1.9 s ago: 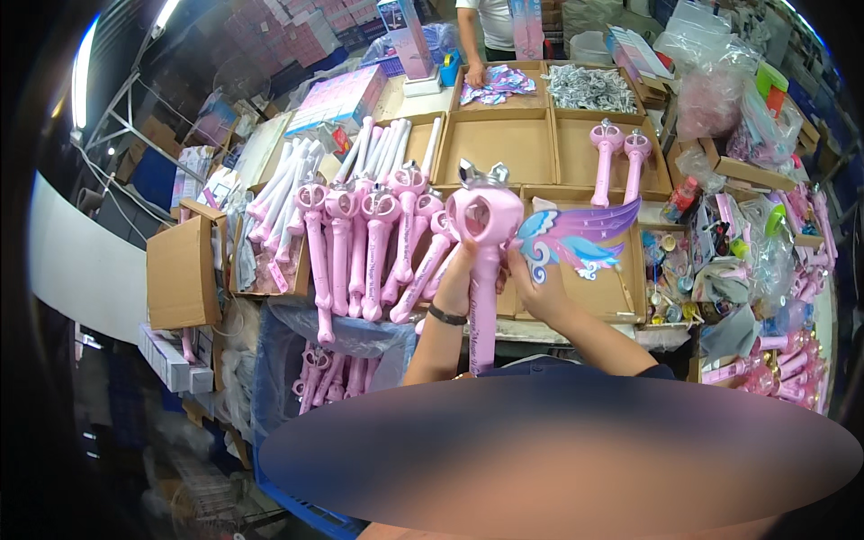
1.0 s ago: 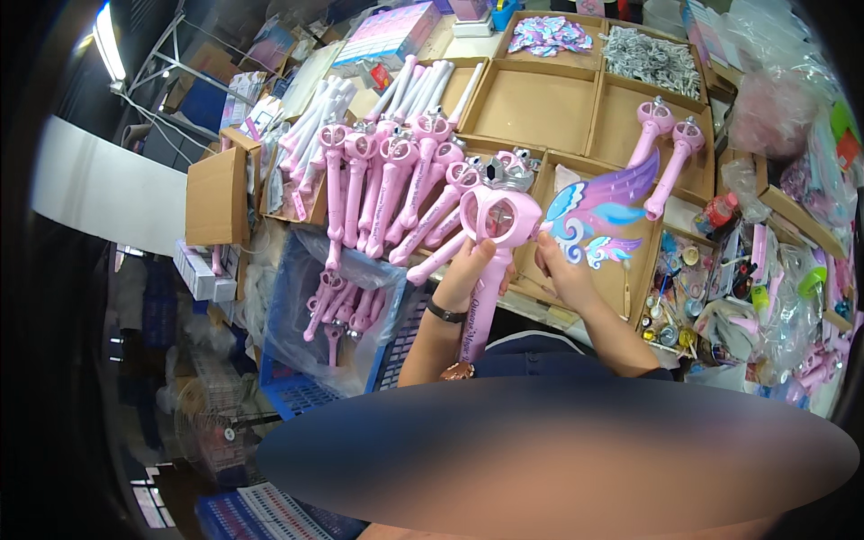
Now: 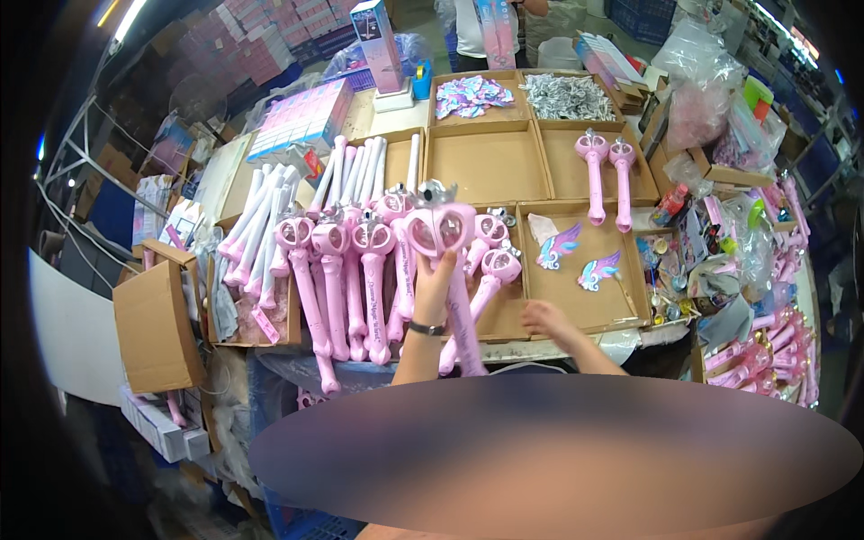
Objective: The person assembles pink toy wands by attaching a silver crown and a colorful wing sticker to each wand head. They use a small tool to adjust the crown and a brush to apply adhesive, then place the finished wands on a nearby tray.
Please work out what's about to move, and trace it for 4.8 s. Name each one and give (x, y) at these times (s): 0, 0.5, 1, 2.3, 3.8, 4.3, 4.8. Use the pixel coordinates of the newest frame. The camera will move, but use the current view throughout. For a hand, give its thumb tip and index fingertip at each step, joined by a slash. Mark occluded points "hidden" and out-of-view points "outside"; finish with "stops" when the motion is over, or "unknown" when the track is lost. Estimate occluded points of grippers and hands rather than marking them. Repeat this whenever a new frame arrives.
pink crowned toy wand: (451, 281) (491, 230) (544, 202) (568, 179) stops
pink crowned toy wand: (304, 281) (304, 281) (304, 281) (304, 281) (451, 268) (463, 260) (462, 265)
thin metal hand tool: hidden hidden hidden (564, 326) (519, 296) hidden hidden
left hand: (453, 249)/(439, 235) (509, 248)/(507, 232) (505, 229)/(491, 207) (383, 281)/(362, 261) (459, 257)/(444, 239) (466, 251)/(452, 230) (397, 234)/(419, 213)
right hand: (523, 308)/(521, 306) (510, 324)/(513, 302) (551, 283)/(552, 267) (577, 324)/(584, 317) (512, 328)/(512, 296) (515, 344)/(516, 300) (529, 348)/(518, 309)

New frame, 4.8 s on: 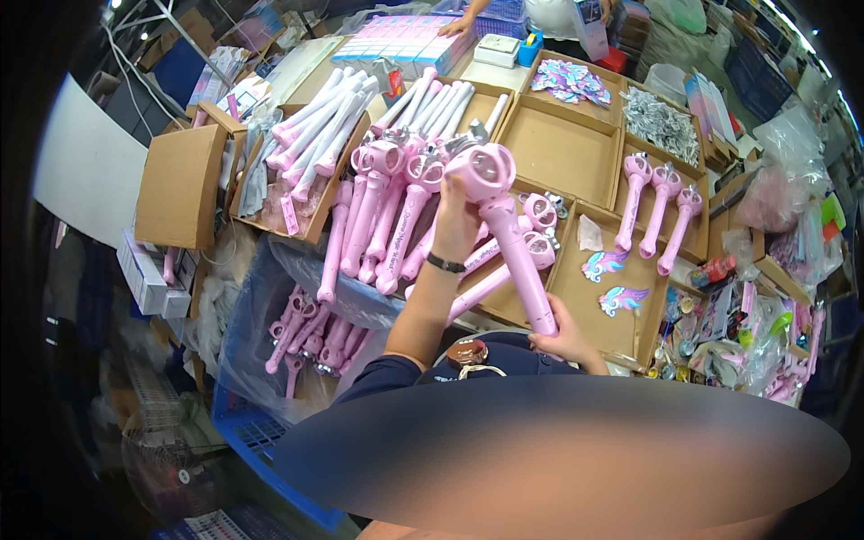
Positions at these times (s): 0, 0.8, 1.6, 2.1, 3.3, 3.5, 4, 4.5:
pink crowned toy wand: (505, 232) (523, 233) (514, 236) (484, 229) (505, 260) (507, 276) (499, 291) (493, 293)
blue and purple wing: (622, 300) (622, 300) (622, 300) (622, 300) (622, 300) (622, 300) (623, 293) (557, 300)
thin metal hand tool: hidden hidden hidden (547, 239) (543, 294) (538, 315) (583, 325) (583, 325)
left hand: (455, 176)/(484, 166) (477, 184)/(457, 165) (454, 196)/(461, 167) (473, 198)/(483, 178) (521, 292)/(485, 221) (508, 305)/(486, 243) (500, 327)/(493, 265) (460, 259)/(512, 263)
right hand: (530, 340)/(536, 299) (547, 333)/(546, 300) (540, 331)/(553, 293) (551, 264)/(558, 251) (545, 294)/(533, 304) (546, 310)/(534, 320) (589, 307)/(601, 295) (548, 302)/(549, 288)

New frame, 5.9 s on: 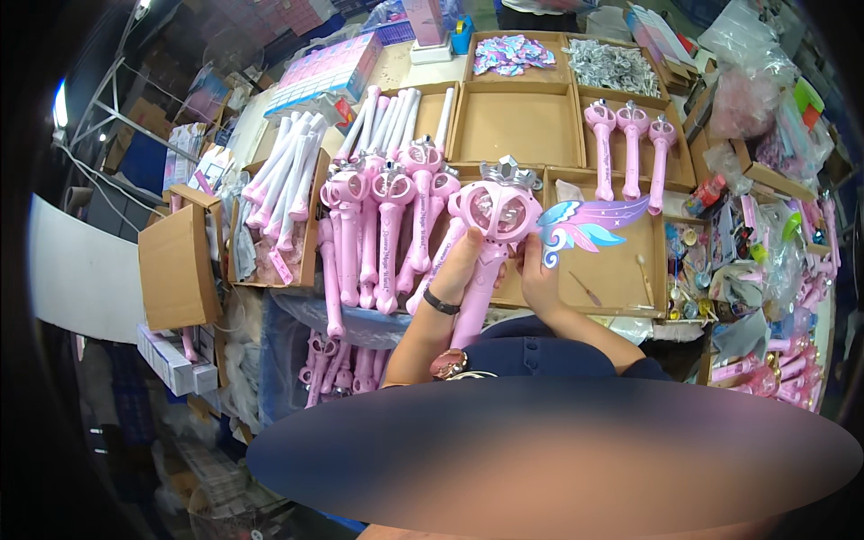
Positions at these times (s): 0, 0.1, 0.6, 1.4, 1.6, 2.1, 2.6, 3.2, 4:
pink crowned toy wand: (486, 256) (482, 258) (489, 260) (494, 255) (488, 254) (496, 254) (490, 258) (488, 197) (553, 200)
blue and purple wing: (586, 225) (578, 220) (584, 222) (582, 227) (573, 222) (584, 225) (583, 216) (613, 258) (613, 258)
left hand: (465, 230)/(508, 245) (452, 226)/(504, 238) (466, 225)/(478, 214) (510, 249)/(490, 218) (505, 245)/(481, 215) (510, 250)/(486, 218) (505, 256)/(478, 218) (511, 217)/(476, 173) (451, 213)/(470, 211)
right hand: (528, 239)/(515, 247) (527, 240)/(516, 250) (539, 246)/(523, 249) (526, 243)/(515, 246) (520, 233)/(510, 240) (531, 240)/(520, 257) (547, 241)/(542, 265) (504, 292)/(509, 264) (552, 286)/(554, 267)

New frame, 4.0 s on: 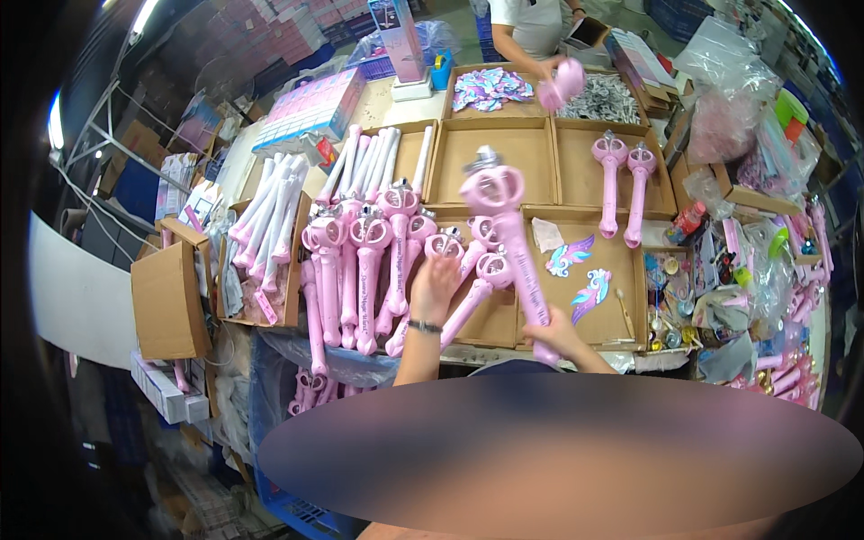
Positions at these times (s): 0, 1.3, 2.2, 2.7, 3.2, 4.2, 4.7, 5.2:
pink crowned toy wand: (516, 250) (572, 185) stops
pink crowned toy wand: (328, 277) (328, 271) (385, 288) (362, 311) (395, 324) (421, 326) stops
thin metal hand tool: hidden (560, 322) hidden hidden (440, 300) (494, 312) stops
left hand: (424, 259)/(443, 255) (338, 277)/(320, 270) (388, 271)/(412, 256) (323, 290)/(370, 234) (382, 271)/(404, 248) (466, 311)/(411, 263) (470, 316)/(416, 266) (458, 311)/(416, 266)
right hand: (525, 327)/(529, 308) (568, 332)/(572, 330) (519, 339)/(518, 333) (496, 355)/(496, 345) (478, 302)/(477, 290) (513, 307)/(513, 311) (516, 306)/(516, 317) (513, 317)/(516, 315)

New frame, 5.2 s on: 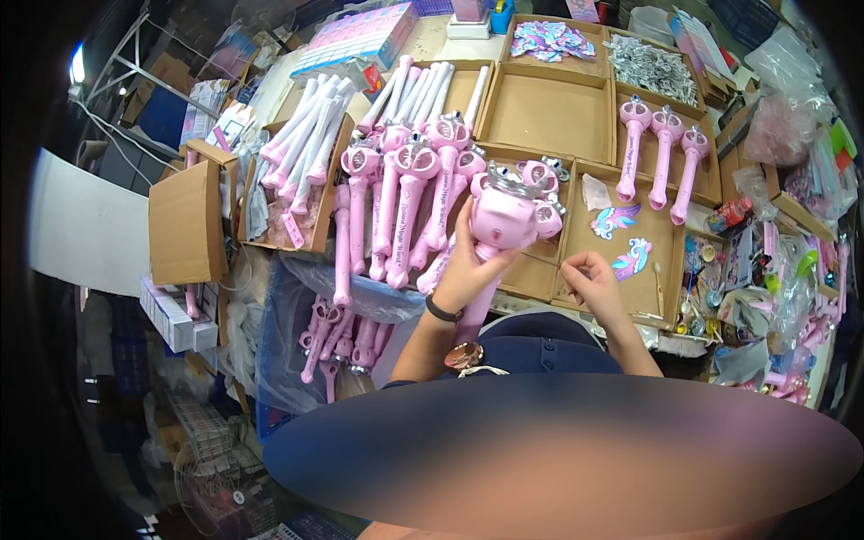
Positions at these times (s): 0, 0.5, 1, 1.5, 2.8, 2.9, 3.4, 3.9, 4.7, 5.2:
pink crowned toy wand: (489, 254) (485, 248) (489, 256) (491, 257) (501, 260) (503, 260) (506, 260) (499, 258) (465, 259) (473, 262)
left hand: (510, 251)/(471, 198) (491, 230)/(485, 207) (510, 264)/(472, 207) (512, 266)/(472, 206) (516, 267)/(497, 213) (518, 267)/(496, 210) (518, 272)/(491, 207) (514, 270)/(486, 210) (444, 226)/(491, 230) (461, 234)/(499, 240)
right hand: (564, 267)/(566, 266) (551, 272)/(560, 265) (558, 274)/(564, 269) (560, 268)/(563, 269) (563, 277)/(571, 268) (563, 275)/(570, 266) (560, 275)/(562, 290) (552, 276)/(562, 281) (548, 284)/(553, 276) (547, 287)/(553, 278)

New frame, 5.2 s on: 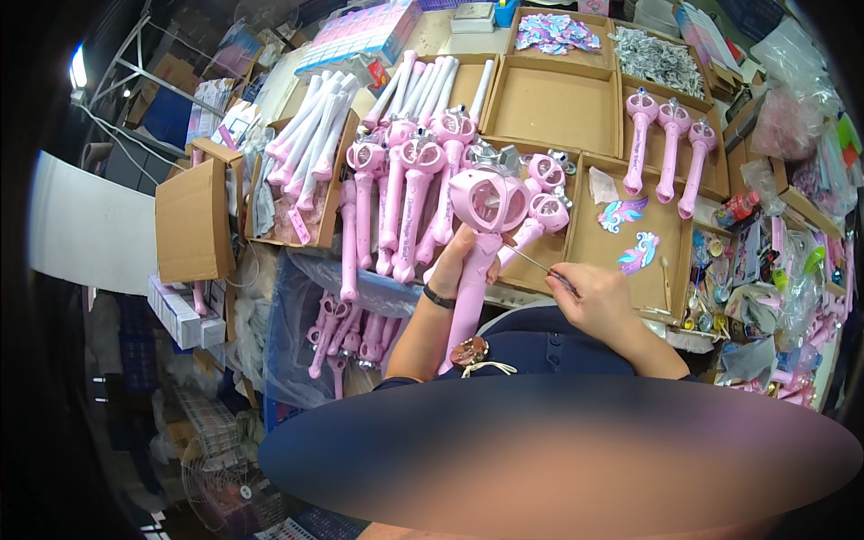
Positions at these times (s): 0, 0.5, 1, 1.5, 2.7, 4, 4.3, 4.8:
pink crowned toy wand: (478, 256) (493, 252) (519, 262) (535, 280) (508, 197) (521, 199) (490, 182) (498, 182)
left hand: (466, 228)/(505, 234) (506, 271)/(483, 215) (514, 296)/(496, 226) (522, 323)/(523, 237) (525, 206)/(521, 178) (537, 220)/(518, 174) (483, 187)/(502, 165) (508, 194)/(506, 169)
right hand: (552, 281)/(558, 273) (553, 274)/(556, 273) (561, 275)/(561, 291) (566, 288)/(579, 298) (534, 297)/(558, 280) (522, 223)/(537, 217) (513, 279)/(543, 251) (530, 284)/(557, 269)

